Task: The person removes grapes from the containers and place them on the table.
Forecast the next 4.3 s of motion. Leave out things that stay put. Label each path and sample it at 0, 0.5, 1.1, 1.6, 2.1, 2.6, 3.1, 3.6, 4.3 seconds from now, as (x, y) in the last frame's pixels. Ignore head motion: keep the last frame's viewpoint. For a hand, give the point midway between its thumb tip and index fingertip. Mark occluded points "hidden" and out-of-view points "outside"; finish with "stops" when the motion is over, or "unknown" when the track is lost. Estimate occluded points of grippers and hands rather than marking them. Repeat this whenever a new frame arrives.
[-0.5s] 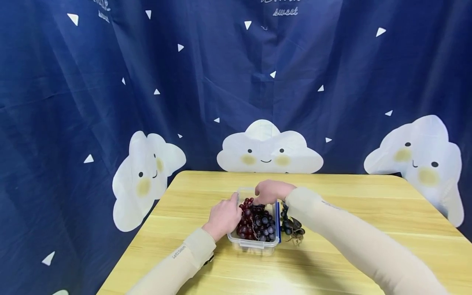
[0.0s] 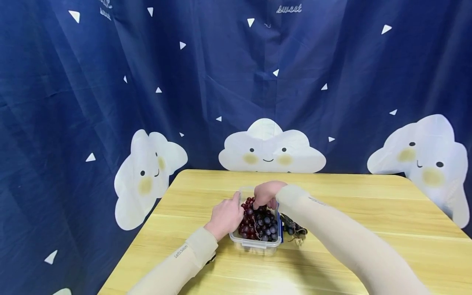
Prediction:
dark purple grape bunch: (266, 223) (266, 223) (266, 223) (267, 223) (266, 222) (266, 221) (267, 220) (268, 220) (272, 206)
right hand: (254, 209) (253, 209) (255, 210) (255, 209) (255, 206) (255, 204) (257, 202) (259, 199) (263, 188)

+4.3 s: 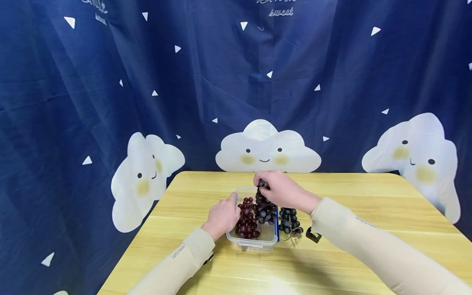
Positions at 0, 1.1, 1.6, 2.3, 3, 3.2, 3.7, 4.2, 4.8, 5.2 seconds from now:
dark purple grape bunch: (266, 206) (286, 199) (307, 203) (320, 216) (320, 213) (317, 211) (314, 210) (313, 209) stops
right hand: (257, 188) (283, 177) (303, 183) (317, 196) (315, 192) (314, 190) (308, 187) (305, 188) (300, 189) (297, 191)

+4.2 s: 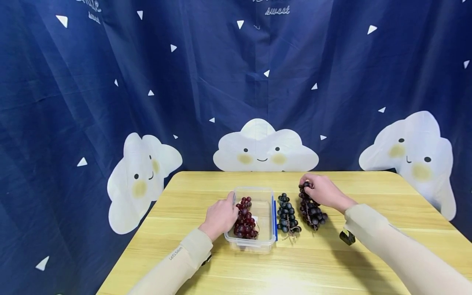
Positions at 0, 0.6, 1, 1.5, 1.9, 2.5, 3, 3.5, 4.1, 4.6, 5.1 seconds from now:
right hand: (303, 187) (298, 188) (294, 190) (296, 199) (298, 199) (305, 201) (301, 198) (302, 203) (303, 207) (301, 201) (298, 198)

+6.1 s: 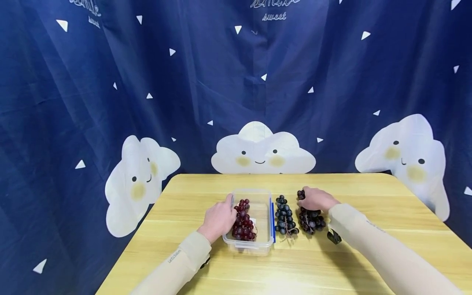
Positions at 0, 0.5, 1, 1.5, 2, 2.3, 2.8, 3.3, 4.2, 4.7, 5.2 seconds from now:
right hand: (301, 197) (299, 203) (300, 208) (303, 209) (302, 211) (300, 205) (292, 196) (280, 193) (252, 193) (245, 196) (243, 199)

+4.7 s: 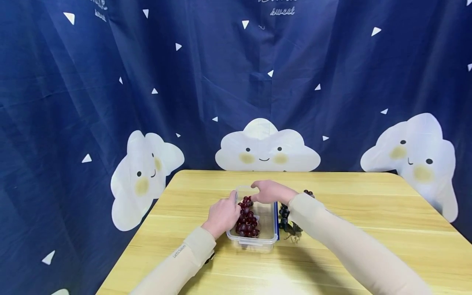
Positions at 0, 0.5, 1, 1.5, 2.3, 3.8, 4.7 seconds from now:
right hand: (249, 193) (247, 196) (245, 197) (241, 199) (237, 204) (241, 207) (245, 201)

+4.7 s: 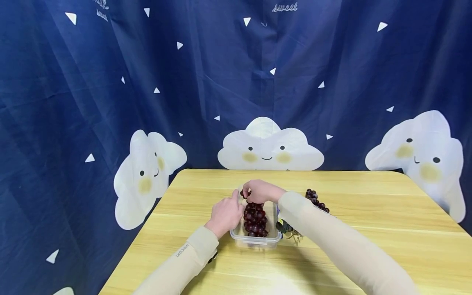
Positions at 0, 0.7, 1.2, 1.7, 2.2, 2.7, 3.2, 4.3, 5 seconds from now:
red grape bunch: (255, 216) (262, 208) (266, 200) (275, 193) (292, 188) (313, 188) (337, 192) (361, 208) (360, 208)
right hand: (248, 200) (253, 193) (259, 186) (269, 177) (283, 171) (306, 170) (329, 174) (355, 190) (353, 188)

